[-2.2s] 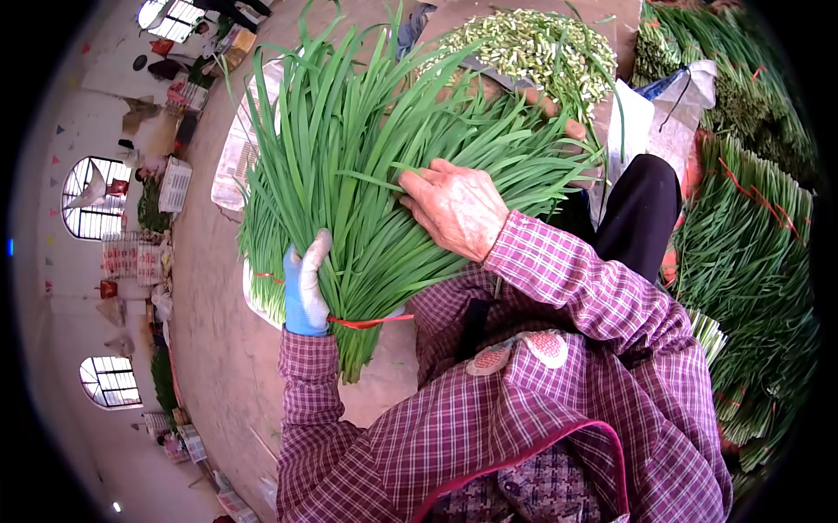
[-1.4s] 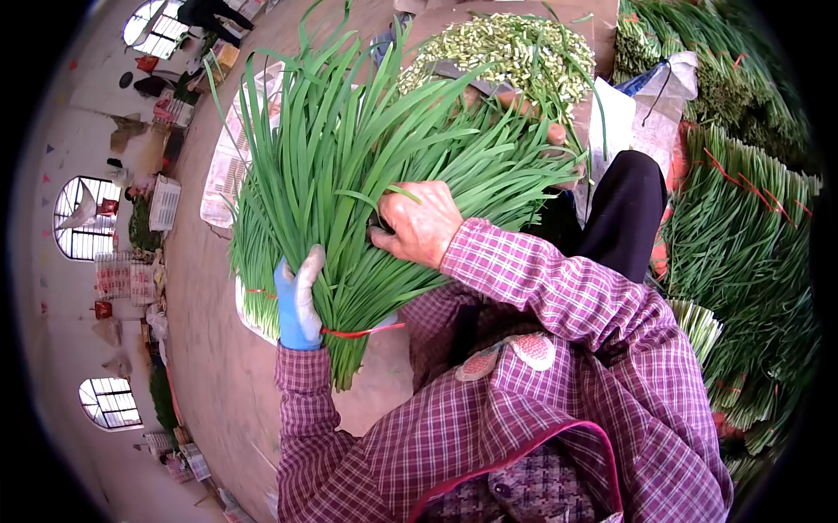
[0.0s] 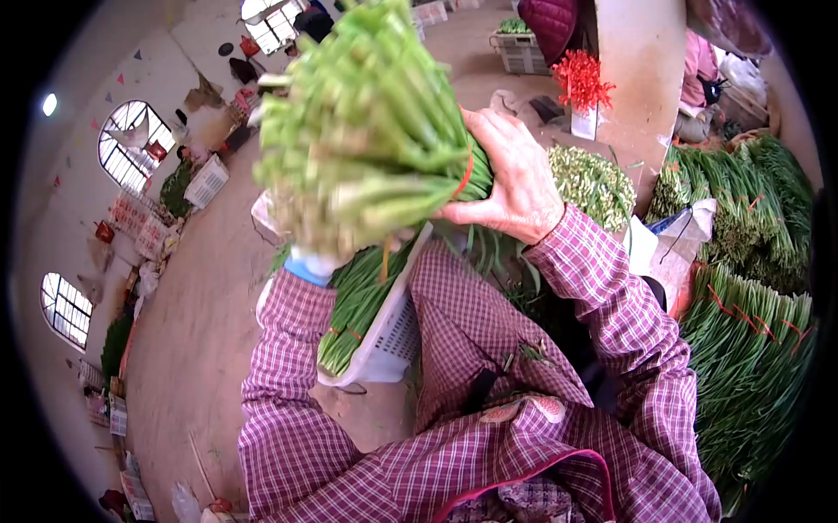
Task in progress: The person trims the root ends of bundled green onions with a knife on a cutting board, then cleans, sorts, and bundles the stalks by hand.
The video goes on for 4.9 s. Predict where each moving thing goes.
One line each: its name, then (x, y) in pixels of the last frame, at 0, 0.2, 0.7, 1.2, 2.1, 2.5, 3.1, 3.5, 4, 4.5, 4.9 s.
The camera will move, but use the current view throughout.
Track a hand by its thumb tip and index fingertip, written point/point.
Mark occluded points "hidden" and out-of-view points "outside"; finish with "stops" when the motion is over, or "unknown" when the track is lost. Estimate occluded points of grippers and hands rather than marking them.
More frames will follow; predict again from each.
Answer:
green onion bundle with red tie: (419, 163) (459, 203) (449, 279) (453, 279) (476, 287) (480, 284) (514, 217) (567, 239) (582, 249) (568, 251) (572, 252)
left hand: (341, 180)/(395, 186) (329, 185)/(351, 179) (392, 239)/(433, 216) (408, 249)/(427, 221) (464, 262)/(458, 234) (463, 247)/(456, 214) (515, 202)/(455, 157) (529, 234)/(519, 184) (421, 155)/(424, 153) (482, 162)/(477, 160) (494, 189)/(480, 174)
right hand: (440, 213)/(446, 108) (457, 183)/(455, 123) (450, 272)/(472, 247) (482, 189)/(497, 180) (489, 173)/(494, 137) (470, 204)/(451, 170) (538, 190)/(510, 182) (578, 240)/(529, 231) (578, 252)/(529, 246) (568, 254)/(519, 250) (569, 252)/(521, 248)

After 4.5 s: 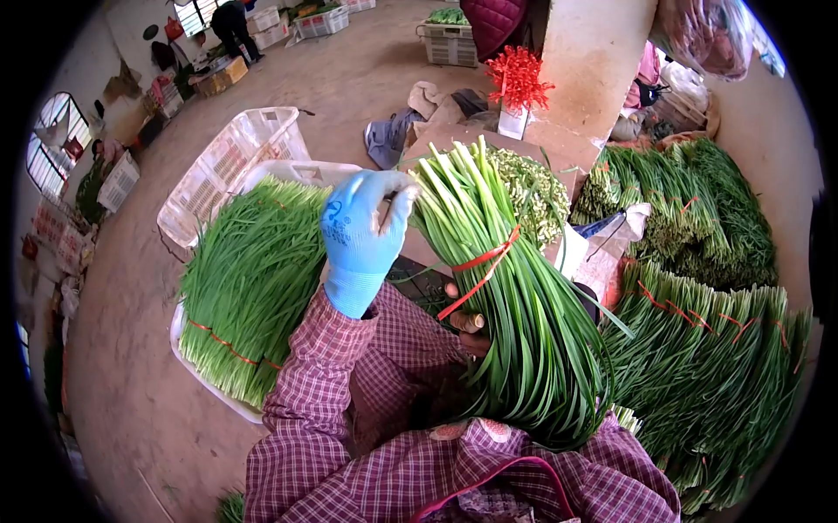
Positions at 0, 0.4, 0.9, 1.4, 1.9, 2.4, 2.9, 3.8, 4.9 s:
green onion bundle with red tie: (511, 288) (515, 288) (515, 291) (512, 293) (511, 297) (496, 302) (500, 306) (519, 309) (523, 318)
left hand: (412, 188)/(405, 185) (425, 219)/(408, 201) (345, 166)/(342, 156) (422, 222)/(421, 203) (411, 231)/(407, 216) (403, 229)/(395, 226) (329, 171)/(319, 174) (458, 199)/(452, 190) (484, 231)/(493, 225)
right hand: (510, 289)/(455, 290) (510, 286)/(456, 284) (505, 279)/(456, 263) (500, 265)/(460, 244) (498, 262)/(461, 240) (505, 265)/(477, 239) (537, 295)/(520, 268) (541, 302)/(518, 279) (548, 306)/(525, 289)

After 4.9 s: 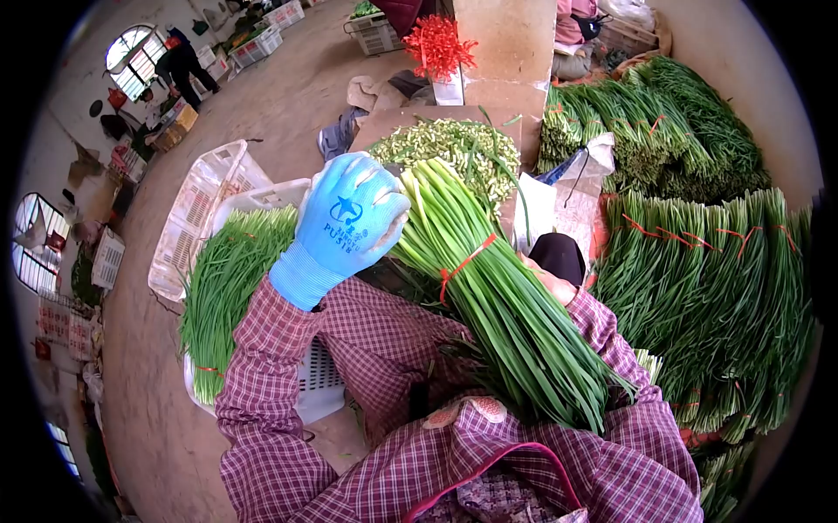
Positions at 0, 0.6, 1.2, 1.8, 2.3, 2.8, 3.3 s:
green onion bundle with red tie: (490, 285) (500, 287) (495, 266) (406, 290) (416, 298) (380, 291) (333, 294)
left hand: (398, 212)/(399, 204) (278, 170)/(272, 167) (371, 239)/(383, 216) (353, 269)/(373, 236) (379, 289)/(375, 263) (332, 278)/(347, 250) (263, 311)/(277, 265)
right hand: (511, 266)/(485, 255) (517, 270)/(495, 258) (520, 245)/(489, 246) (428, 275)/(434, 206) (321, 189)/(346, 177) (351, 309)/(344, 200) (456, 330)/(439, 263)

